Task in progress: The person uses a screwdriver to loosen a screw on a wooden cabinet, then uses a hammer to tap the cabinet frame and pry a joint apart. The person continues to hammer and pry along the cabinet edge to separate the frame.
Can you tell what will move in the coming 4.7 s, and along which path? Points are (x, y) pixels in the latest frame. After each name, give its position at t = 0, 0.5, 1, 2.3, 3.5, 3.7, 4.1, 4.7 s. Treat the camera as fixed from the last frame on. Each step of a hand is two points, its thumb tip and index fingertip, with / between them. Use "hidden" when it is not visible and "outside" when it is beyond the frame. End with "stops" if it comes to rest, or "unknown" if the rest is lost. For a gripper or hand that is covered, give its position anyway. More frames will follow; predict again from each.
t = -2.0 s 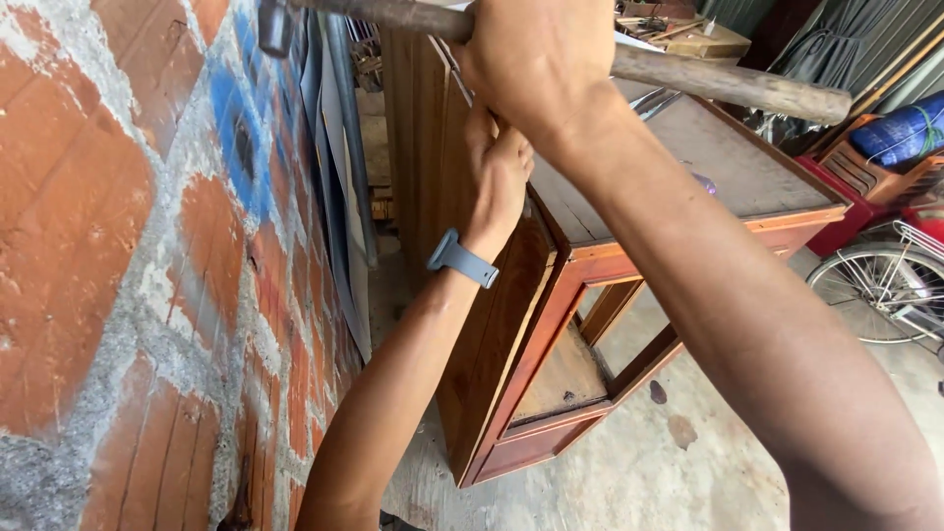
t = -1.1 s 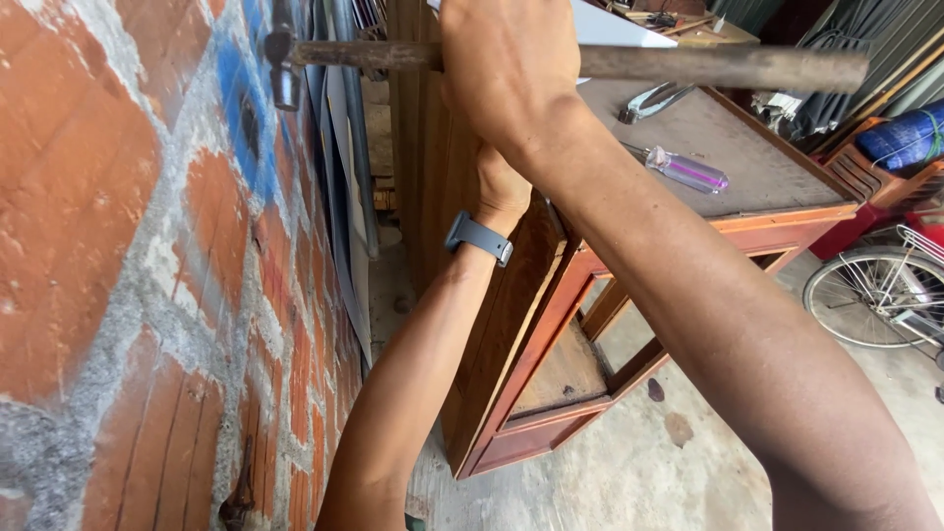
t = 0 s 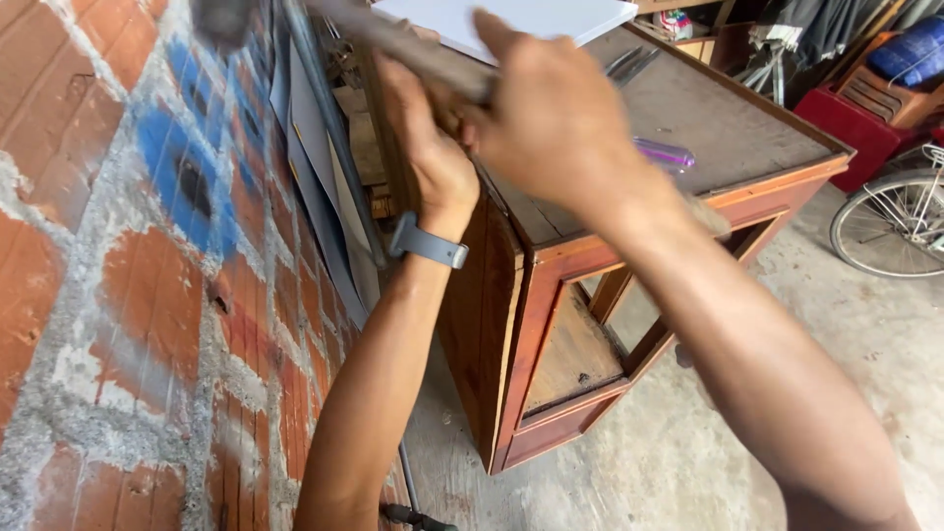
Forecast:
hammer with long wooden handle: (472, 84) (722, 153) (738, 157) stops
chisel with wooden handle: (450, 115) (444, 93) (518, 131) hidden (483, 118) (461, 153) (560, 146) (490, 135)
brown wooden cabinet back panel: (475, 302) (467, 298) (473, 307) hidden (475, 307) (473, 313) (478, 325) (475, 320)
left hand: (410, 75)/(419, 40) (395, 19)/(451, 52) (520, 15)/(517, 63) unknown
right hand: (450, 91)/(487, 45) (707, 166)/(721, 179) (733, 186)/(734, 184) (734, 176)/(725, 165) (731, 187)/(726, 183) stops

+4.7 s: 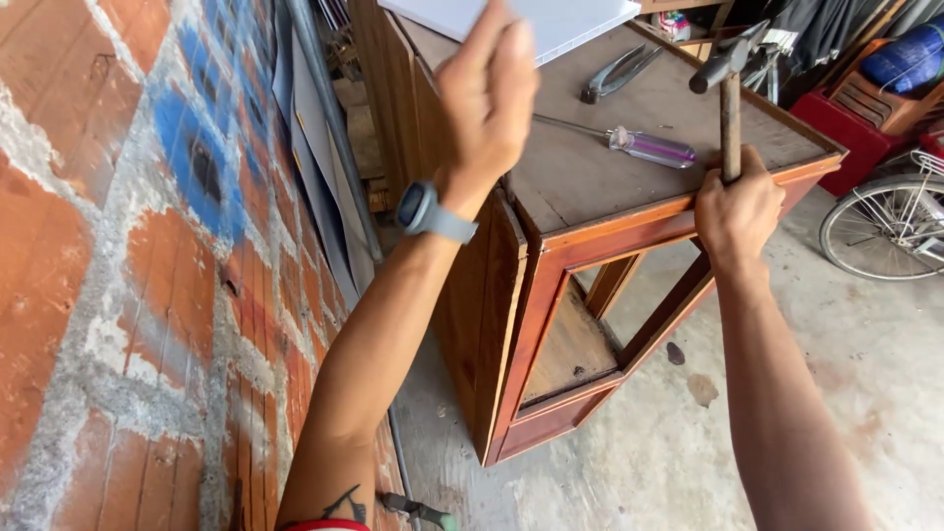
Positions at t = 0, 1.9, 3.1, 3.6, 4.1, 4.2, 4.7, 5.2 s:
chisel with wooden handle: (497, 118) (532, 108) (557, 110) (540, 91) (450, 142) (440, 155) (543, 82) (466, 109)
brown wooden cabinet back panel: (475, 302) (483, 293) (485, 306) (492, 292) (486, 290) (485, 296) (495, 285) (477, 286)
left hand: (524, 42)/(541, 62) (550, 10)/outside (630, 35)/(594, 70) (591, 50)/(576, 50) (458, 120)/(471, 123) (442, 136)/(458, 139) (585, 39)/(573, 64) (481, 74)/(479, 117)

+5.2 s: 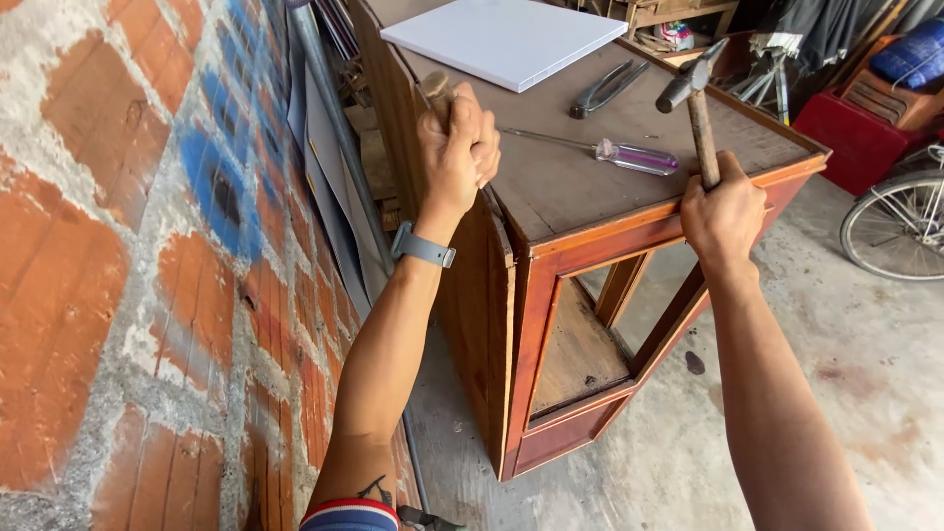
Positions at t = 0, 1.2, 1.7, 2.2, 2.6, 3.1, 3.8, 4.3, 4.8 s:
hammer with long wooden handle: (708, 165) (702, 159) (697, 157) (698, 150) (700, 153) (705, 154) (647, 113) (646, 98) (722, 151)
chisel with wooden handle: (454, 133) (464, 220) (465, 250) (423, 248) (429, 141) (501, 116) (503, 120) (504, 130) (524, 129)
brown wooden cabinet back panel: (475, 295) (483, 316) stops
left hand: (464, 101)/(467, 139) (521, 207)/(479, 192) (511, 222)/(490, 228) (402, 199)/(440, 225) (427, 82)/(446, 132) (547, 74)/(518, 121) (552, 80)/(524, 116) (554, 87)/(503, 128) (590, 63)/(530, 114)
right hand: (704, 182)/(700, 178) (698, 180)/(702, 174) (690, 174)/(697, 170) (701, 176)/(699, 172) (701, 176)/(702, 174) (705, 177)/(704, 176) (646, 133)/(618, 70) (648, 115)/(616, 57) (695, 163)/(717, 146)

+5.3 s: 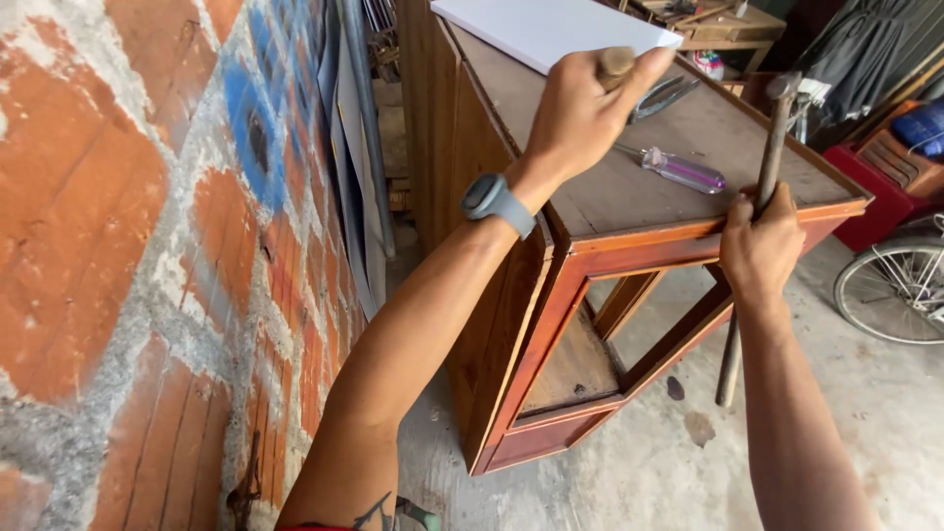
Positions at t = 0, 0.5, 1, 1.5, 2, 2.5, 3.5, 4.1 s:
hammer with long wooden handle: (764, 199) (757, 199) (760, 201) (755, 197) (756, 194) (768, 205) (599, 504) outside
chisel with wooden handle: (587, 111) (502, 132) (481, 150) (561, 111) (495, 141) (567, 114) outside (578, 530)
brown wooden cabinet back panel: (494, 310) (489, 300) (491, 292) (500, 293) (494, 289) (499, 295) stops
left hand: (663, 65)/(612, 114) (531, 87)/(541, 124) (508, 107)/(502, 154) (621, 53)/(586, 119) (508, 101)/(523, 86) (633, 68)/(575, 113) outside/(592, 525) (534, 461)/(487, 394)
right hand: (749, 201)/(745, 201) (746, 204)/(750, 214) (747, 208)/(752, 216) (744, 206)/(752, 219) (745, 203)/(750, 217) (750, 193)/(750, 204) (584, 507)/(579, 518) outside/(558, 529)

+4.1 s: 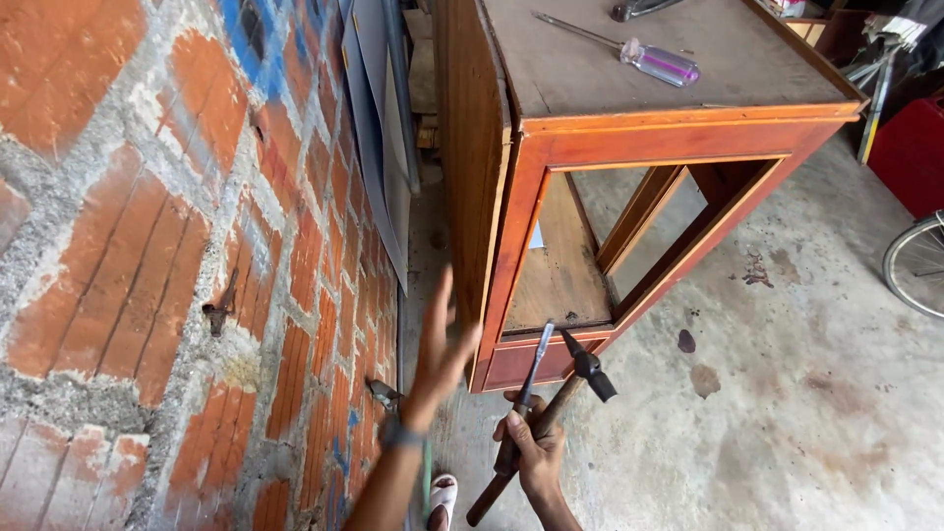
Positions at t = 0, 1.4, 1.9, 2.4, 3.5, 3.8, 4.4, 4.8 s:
hammer with long wooden handle: (546, 417) (526, 338) (507, 348) (505, 340) (535, 311) (533, 324) (499, 356) (503, 368)
chisel with wooden handle: (522, 401) (504, 317) (494, 330) (494, 324) (520, 310) (516, 319) (494, 352) (490, 347)
brown wooden cabinet back panel: (472, 177) (467, 226) (465, 234) (474, 185) (465, 177) (469, 185) stops
left hand: (478, 325)/(449, 270) (505, 162)/(505, 104) (507, 163)/(508, 107) (470, 290)/(480, 293) (524, 311)/(539, 304) (522, 324)/(536, 323) (499, 358)/(507, 369) (476, 309)/(459, 294)
right hand: (513, 411)/(506, 399) (493, 336)/(501, 321) (482, 344)/(488, 332) (488, 338)/(491, 357) (510, 333)/(499, 296) (513, 350)/(509, 339) (475, 355)/(477, 347) (485, 355)/(487, 349)

